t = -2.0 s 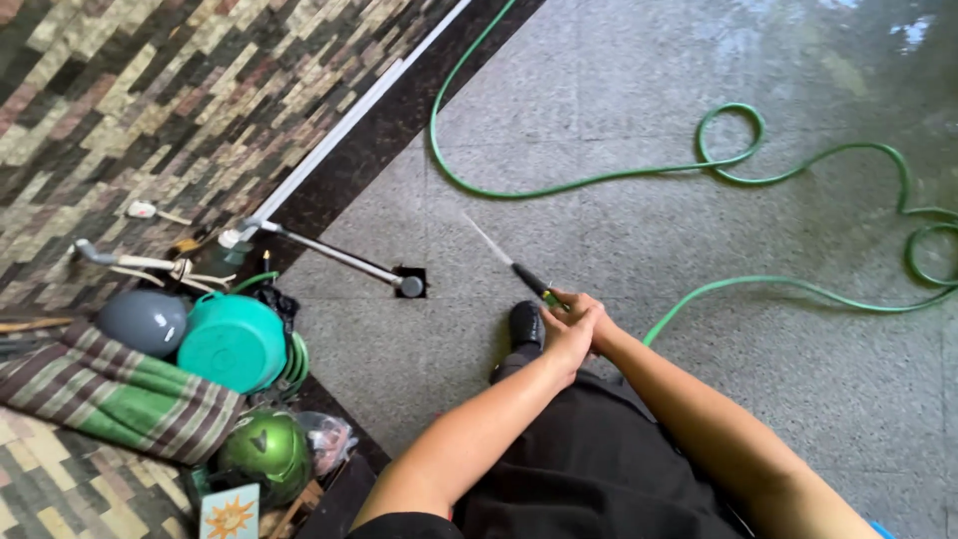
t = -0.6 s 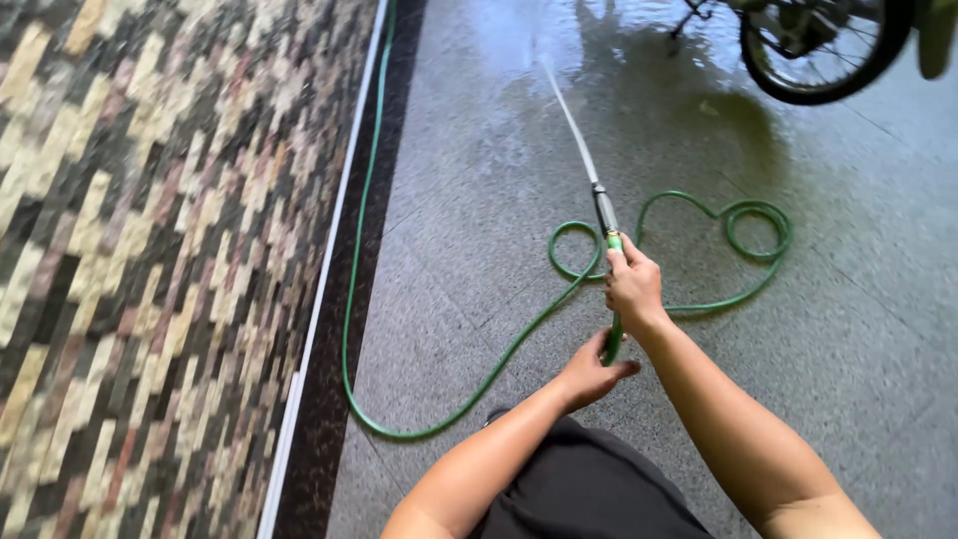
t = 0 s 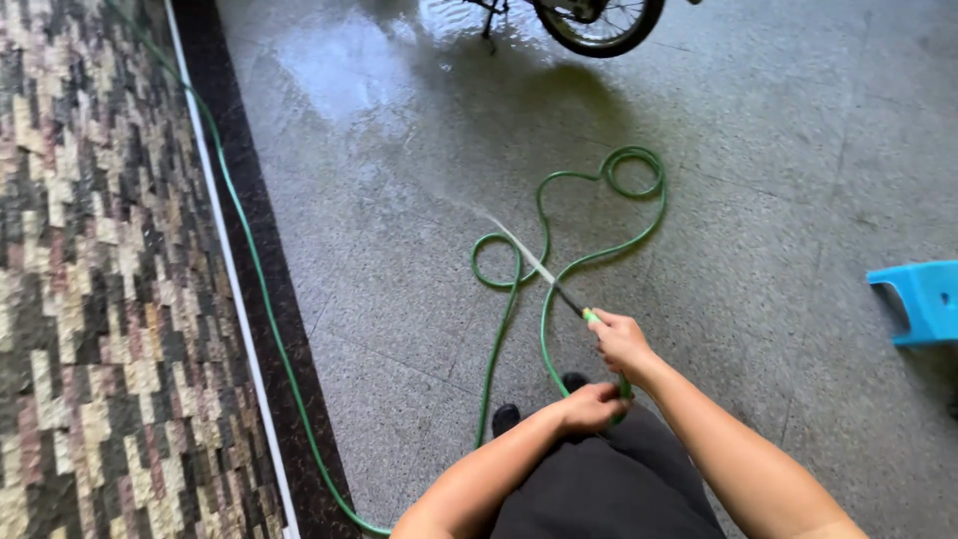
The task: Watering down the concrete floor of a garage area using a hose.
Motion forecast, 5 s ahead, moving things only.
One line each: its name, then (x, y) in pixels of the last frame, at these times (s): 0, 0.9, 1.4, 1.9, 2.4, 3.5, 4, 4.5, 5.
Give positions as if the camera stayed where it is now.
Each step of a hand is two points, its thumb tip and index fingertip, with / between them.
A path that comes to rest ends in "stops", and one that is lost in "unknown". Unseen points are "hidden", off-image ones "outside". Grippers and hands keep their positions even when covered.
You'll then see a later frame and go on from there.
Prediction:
green garden hose with spray nozzle: (588, 316) (787, 321) (846, 264) (845, 197) (889, 137) outside outside outside outside
left hand: (628, 401)/(632, 396) (797, 390)/(758, 358) (860, 362)/(856, 349) (872, 284)/(870, 286) (872, 230)/(869, 234) outside/(937, 134) outside outside outside
right hand: (590, 325)/(585, 311) (796, 327)/(792, 311) (847, 274)/(843, 260) (870, 193)/(862, 184) (901, 132)/(897, 127) outside outside outside outside

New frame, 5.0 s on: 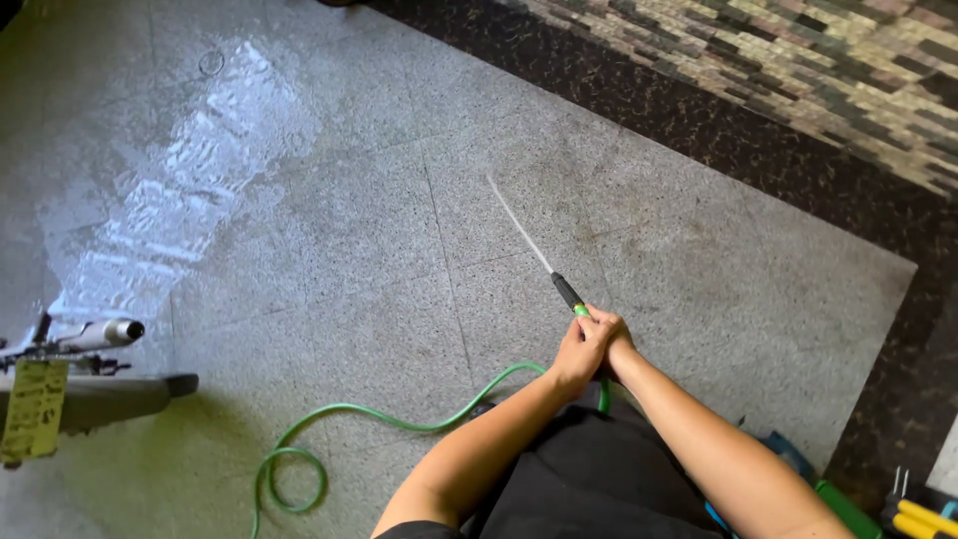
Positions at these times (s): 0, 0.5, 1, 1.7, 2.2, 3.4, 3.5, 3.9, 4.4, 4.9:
green garden hose with spray nozzle: (581, 311) (593, 277) (549, 220) (333, 151) (248, 95) (35, 107) (25, 91) (33, 18) outside outside
left hand: (611, 321)/(601, 316) (621, 284)/(610, 281) (574, 222)/(565, 226) (347, 132)/(336, 149) (260, 67)/(249, 94) (20, 64)/(40, 94) (18, 56)/(35, 81) (31, 8)/(51, 25) outside outside
right hand: (581, 315)/(581, 307) (590, 285)/(588, 278) (551, 227)/(547, 224) (346, 163)/(344, 160) (257, 105)/(257, 106) (54, 115)/(57, 121) (43, 98)/(48, 102) (35, 24)/(36, 30) outside outside

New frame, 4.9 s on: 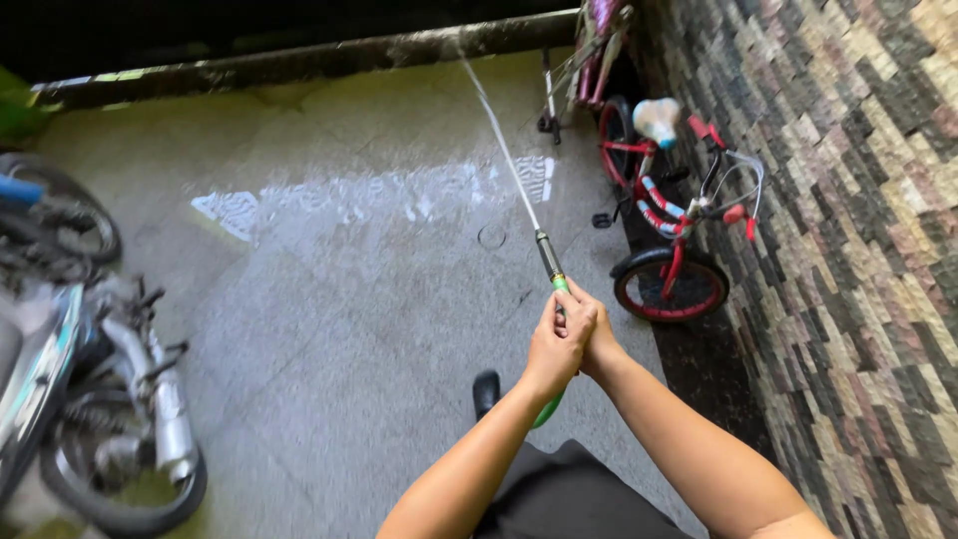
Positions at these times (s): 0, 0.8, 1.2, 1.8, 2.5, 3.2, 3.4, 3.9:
green garden hose with spray nozzle: (561, 284) (589, 95) outside outside outside outside outside outside
left hand: (593, 315)/(563, 291) (609, 102)/(596, 101) outside outside outside outside outside outside
right hand: (558, 292)/(551, 278) (589, 103)/(583, 100) outside outside outside outside outside outside

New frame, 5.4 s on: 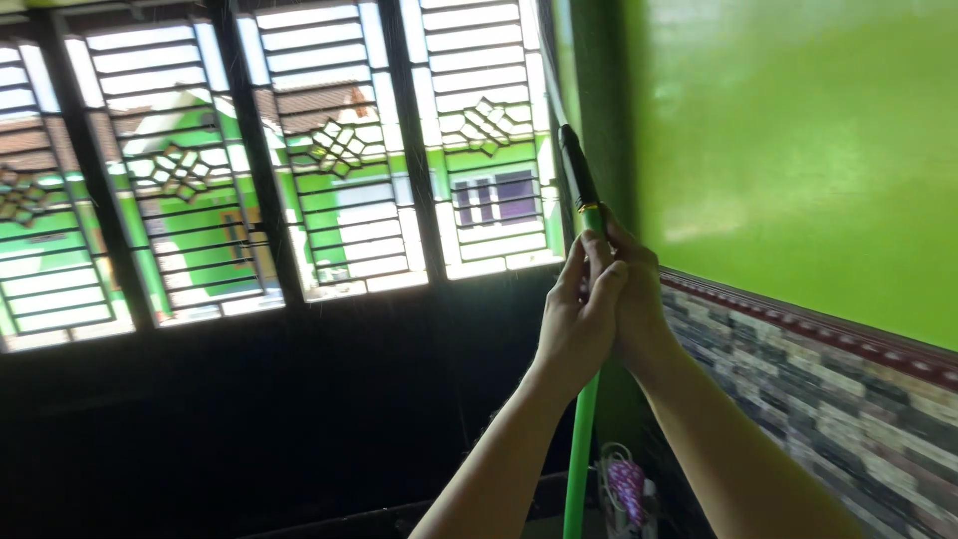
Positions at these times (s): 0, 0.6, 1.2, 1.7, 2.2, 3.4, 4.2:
green garden hose with spray nozzle: (591, 220) (572, 213) (714, 202) (623, 377) outside outside outside
left hand: (616, 268)/(596, 230) (611, 253)/(567, 231) (754, 251)/(693, 219) (678, 405)/(624, 386) outside outside outside
right hand: (588, 234)/(579, 232) (573, 229)/(556, 208) (707, 220)/(688, 202) (635, 389)/(609, 361) outside outside outside

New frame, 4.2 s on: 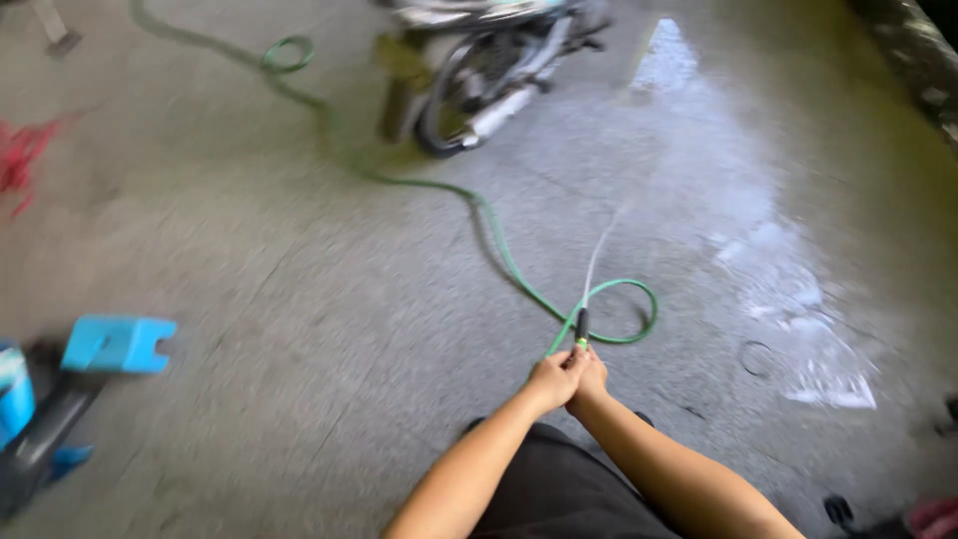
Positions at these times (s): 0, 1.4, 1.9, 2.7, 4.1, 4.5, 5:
green garden hose with spray nozzle: (581, 343) (352, 73) outside outside outside outside outside
left hand: (588, 356)/(580, 357) (335, 49)/(343, 71) outside outside outside outside outside
right hand: (578, 345)/(573, 343) (372, 89)/(365, 94) outside outside outside outside outside

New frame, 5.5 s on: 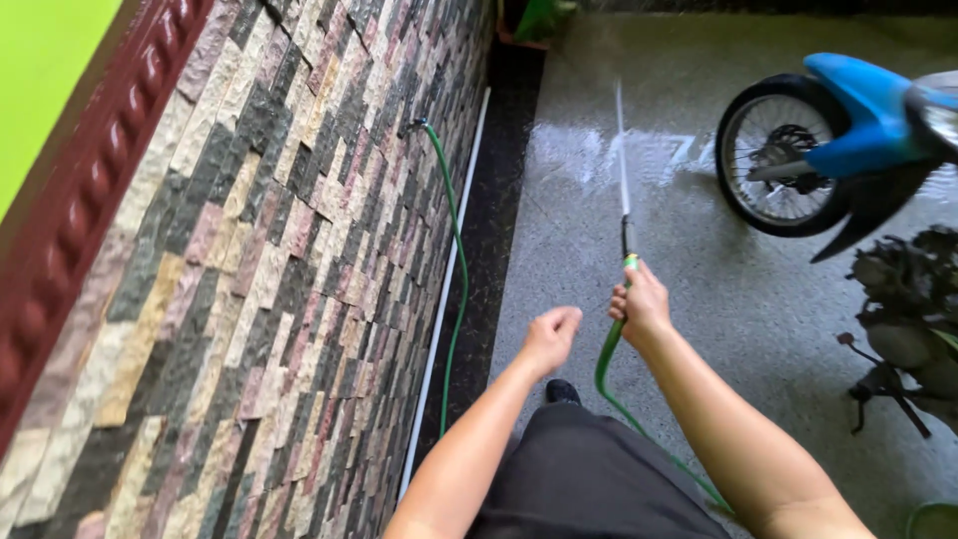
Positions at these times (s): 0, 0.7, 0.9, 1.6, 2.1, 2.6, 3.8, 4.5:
green garden hose with spray nozzle: (630, 264) (535, 182) (523, 184) (515, 163) (519, 157) (523, 160) (453, 117) (425, 151)
small water tap: (416, 124) (416, 124) (416, 124) (435, 113) (439, 131) (432, 130) (433, 138) (433, 138)
left hand: (579, 313)/(580, 316) (468, 191)/(447, 194) (463, 182)/(441, 183) (443, 142)/(439, 150) (440, 155)/(438, 156) (431, 150)/(429, 152) (446, 174)/(439, 173) (434, 184)/(420, 190)
right hand: (631, 268)/(631, 257) (534, 185)/(532, 184) (519, 186)/(518, 183) (514, 164)/(516, 163) (517, 157)/(519, 157) (521, 160)/(524, 160) (453, 108)/(457, 111) (539, 255)/(545, 248)

